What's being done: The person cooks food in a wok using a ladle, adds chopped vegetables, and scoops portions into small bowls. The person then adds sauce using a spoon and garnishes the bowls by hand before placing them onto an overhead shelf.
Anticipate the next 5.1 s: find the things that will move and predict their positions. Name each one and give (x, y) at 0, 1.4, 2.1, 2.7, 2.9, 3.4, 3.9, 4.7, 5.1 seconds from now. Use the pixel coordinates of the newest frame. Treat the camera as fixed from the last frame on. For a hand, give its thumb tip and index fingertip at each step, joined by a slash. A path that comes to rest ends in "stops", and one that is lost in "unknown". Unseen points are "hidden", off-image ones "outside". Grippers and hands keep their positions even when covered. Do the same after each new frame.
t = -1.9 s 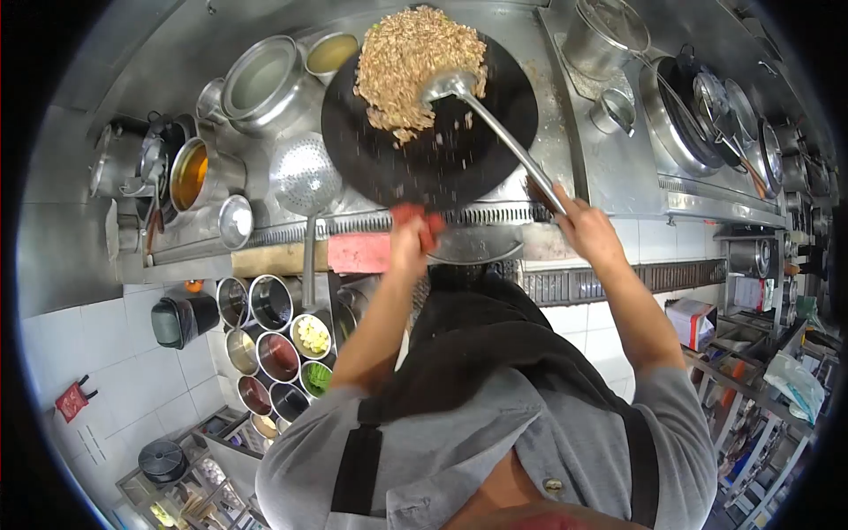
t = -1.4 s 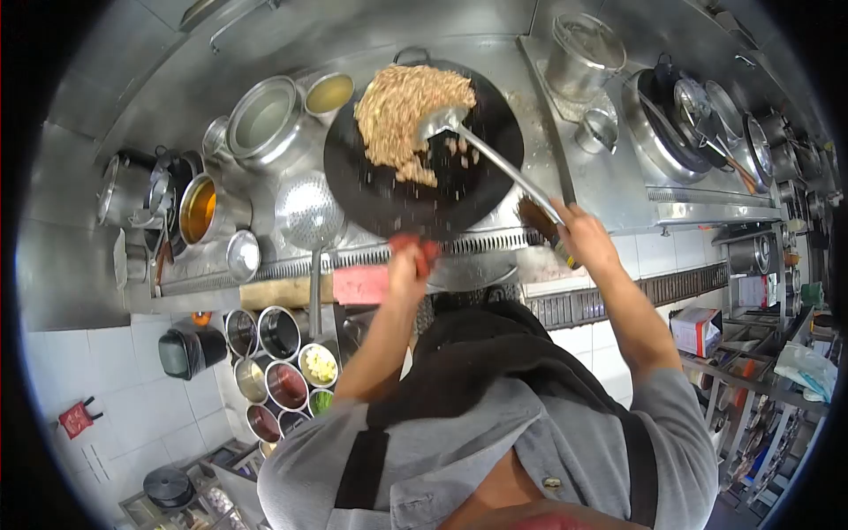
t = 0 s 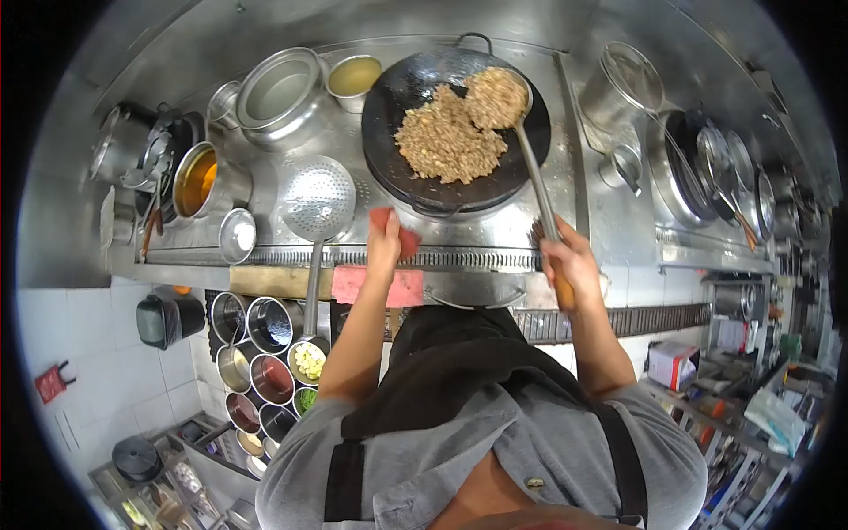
long metal ladle with wooden handle: (533, 170) (509, 178) (440, 218) (489, 220) (517, 221) (534, 223) (509, 196) (513, 159) (505, 170)
small red cloth: (395, 233) (376, 286) stops
white square bowl: hidden hidden outside outside (175, 477) (424, 170) (432, 113) (423, 107) (425, 107)
left hand: (395, 214)/(391, 215) (244, 453)/(221, 461) outside outside (212, 513)/(205, 511) (403, 215)/(403, 217) (415, 154)/(414, 151) (403, 146)/(404, 141) (405, 144)/(406, 140)
right hand: (550, 253)/(547, 223) (541, 206)/(540, 212) (448, 222)/(440, 212) (505, 257)/(505, 261) (545, 275)/(542, 258) (585, 340)/(576, 289) (542, 328)/(551, 275) (539, 297)/(547, 247) (536, 310)/(542, 257)

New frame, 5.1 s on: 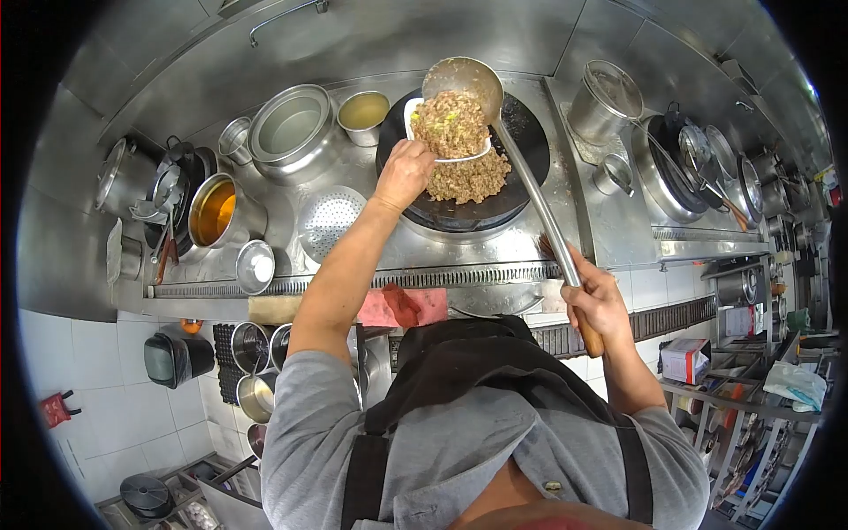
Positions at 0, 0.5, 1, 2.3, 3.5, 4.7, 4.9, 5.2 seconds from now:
white square bowl: (447, 130) (443, 146) (420, 169) (419, 334) (745, 320) (781, 403) (772, 440) (755, 500)
left hand: (431, 164)/(432, 160) (427, 178)/(427, 175) (403, 210)/(403, 203) (498, 339)/(460, 375) (744, 290)/(742, 303) (784, 386)/(781, 393) (777, 424)/(773, 430) (761, 487)/(757, 491)
right hand: (566, 290)/(563, 246) (571, 281)/(562, 246) (549, 251)/(552, 221) (435, 257)/(418, 281) (557, 313)/(540, 316) (769, 443)/(764, 452) (743, 479)/(737, 486) (721, 485)/(714, 489)

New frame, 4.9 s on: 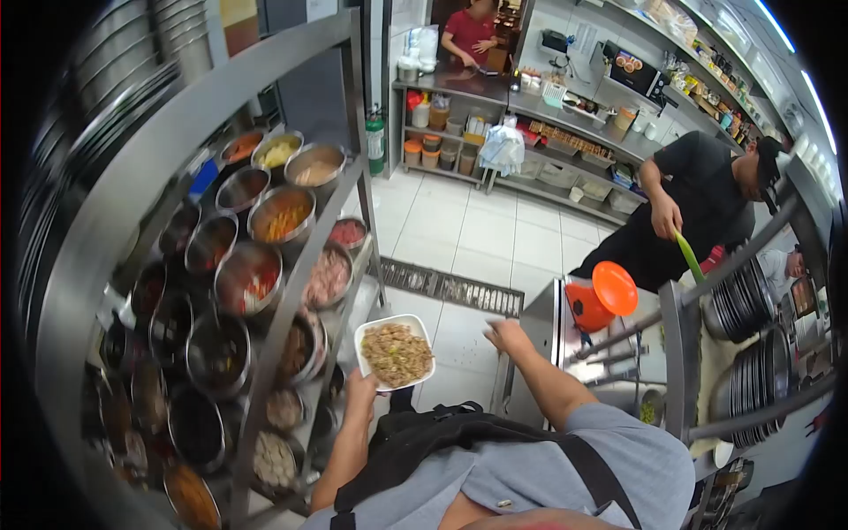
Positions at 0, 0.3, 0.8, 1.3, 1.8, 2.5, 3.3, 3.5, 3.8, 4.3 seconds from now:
white square bowl: (395, 352) (437, 239) (464, 145) (499, 91) (495, 86) hidden hidden hidden hidden hidden
left hand: (377, 380)/(380, 366) (418, 254)/(423, 249) (454, 149)/(456, 150) (491, 95)/(492, 95) (489, 87)/(489, 89) (496, 217)/(494, 221) (482, 386)/(488, 401) (497, 464)/(500, 478) (522, 485)/(528, 491) (654, 442)/(655, 438)
right hand: (484, 336)/(488, 328) (511, 356)/(514, 355) (533, 235)/(535, 237) (555, 244)/(559, 249) (559, 184)/(563, 190) (453, 253)/(451, 263) (392, 367)/(384, 374) (377, 388)/(371, 388) (380, 489)/(374, 488) outside

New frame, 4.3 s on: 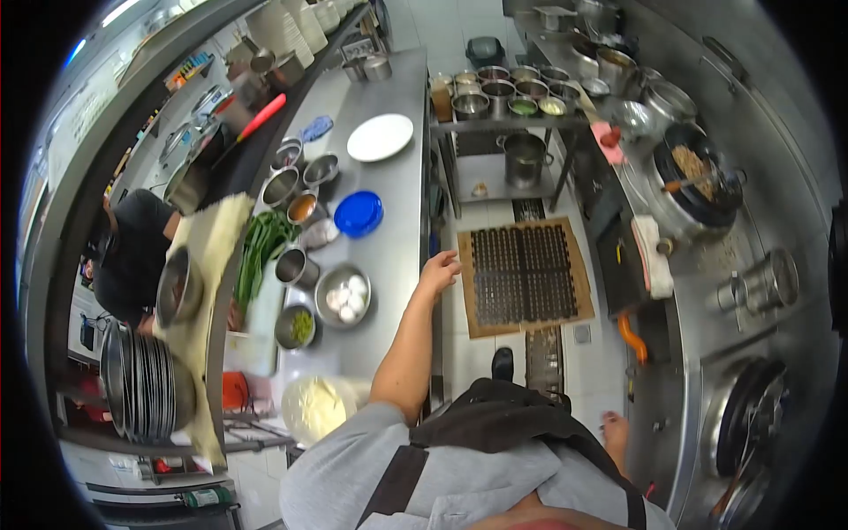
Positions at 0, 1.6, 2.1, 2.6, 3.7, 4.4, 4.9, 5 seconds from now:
long metal ladle with wooden handle: (692, 183) (692, 183) (692, 183) (692, 183) (703, 169) (679, 163) (674, 146) (678, 146)
white square bowl: hidden hidden hidden (594, 115) (618, 124) (610, 122) (619, 117) (627, 115)

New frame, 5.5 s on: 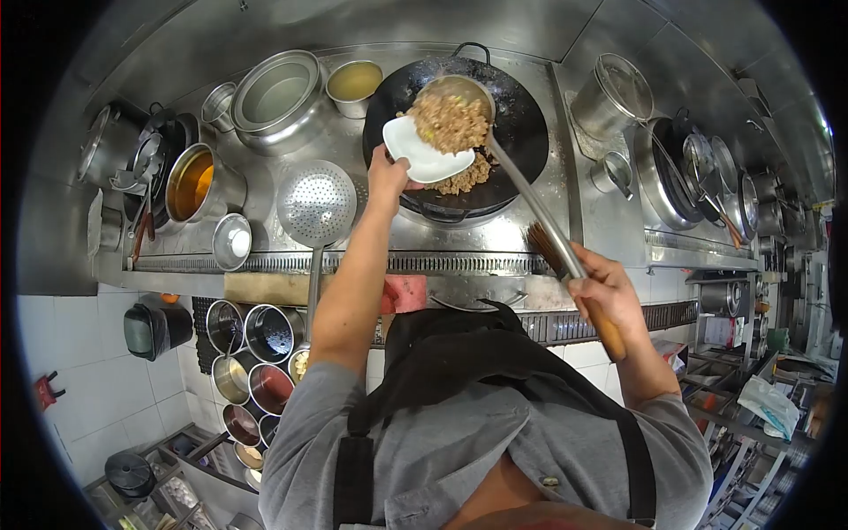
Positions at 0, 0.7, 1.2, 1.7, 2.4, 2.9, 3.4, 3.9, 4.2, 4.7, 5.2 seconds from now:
long metal ladle with wooden handle: (525, 192) (506, 193) (508, 195) (526, 164) (514, 196) (528, 196) (499, 202) (510, 186) (504, 155) stops
white square bowl: (428, 147) (424, 145) (427, 154) (412, 158) (380, 185) (404, 158) (414, 160) (418, 162) (405, 186) (405, 344) (480, 457)
left hand: (406, 161)/(395, 146) (413, 166)/(396, 149) (417, 173)/(400, 156) (400, 185)/(384, 165) (368, 214)/(352, 194) (390, 183)/(374, 163) (397, 183)/(383, 163) (401, 188)/(387, 165) (389, 219)/(373, 194) (422, 381)/(383, 374) (497, 459)/(488, 467)
right hand: (576, 285)/(564, 247) (550, 289)/(550, 245) (554, 304)/(554, 260) (559, 268)/(562, 229) (540, 249)/(534, 227) (578, 298)/(571, 258) (545, 306)/(546, 261) (545, 295)/(551, 253) (537, 236)/(533, 205) (450, 310)/(433, 301) (462, 396)/(455, 391)

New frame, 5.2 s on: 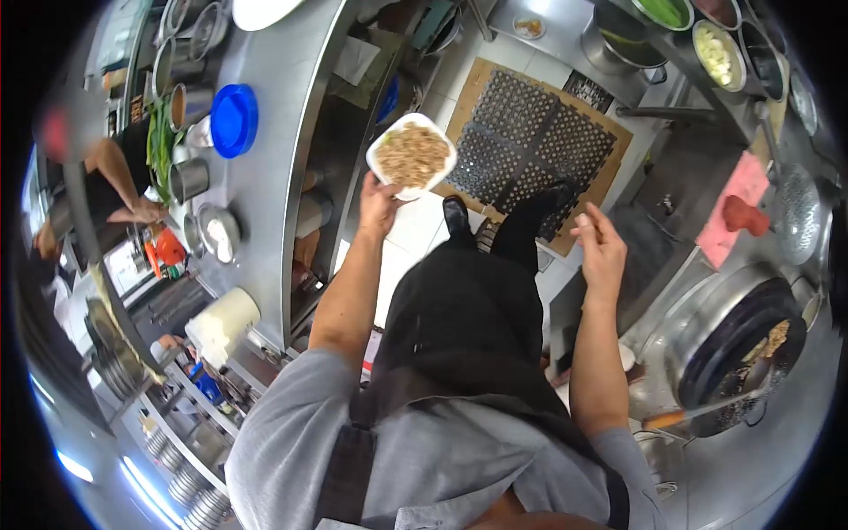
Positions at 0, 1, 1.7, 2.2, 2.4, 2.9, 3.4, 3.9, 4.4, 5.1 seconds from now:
white square bowl: (411, 156) (337, 124) (337, 124) (337, 124) (337, 124) (337, 124) (337, 124) (337, 124) (337, 124) (345, 178)
metal spoon: hidden hidden hidden (209, 351) (213, 341) (206, 342) (206, 348) (190, 342) (188, 333) (186, 321)
left hand: (402, 185)/(388, 163) (369, 208)/(369, 207) (267, 360)/(275, 349) (212, 363)/(217, 355) (212, 366)/(213, 357) (215, 361)/(215, 353) (212, 359)/(211, 349) (251, 367)/(252, 359) (349, 188)/(353, 185) (351, 188)/(351, 187)
right hand: (584, 221)/(588, 208) (511, 272)/(517, 268) (398, 169)/(406, 153) (200, 349)/(202, 342) (205, 339)/(208, 332) (199, 340)/(200, 333) (196, 340)/(198, 335) (183, 332)/(184, 331) (181, 316)/(178, 314) (180, 323)/(178, 322)

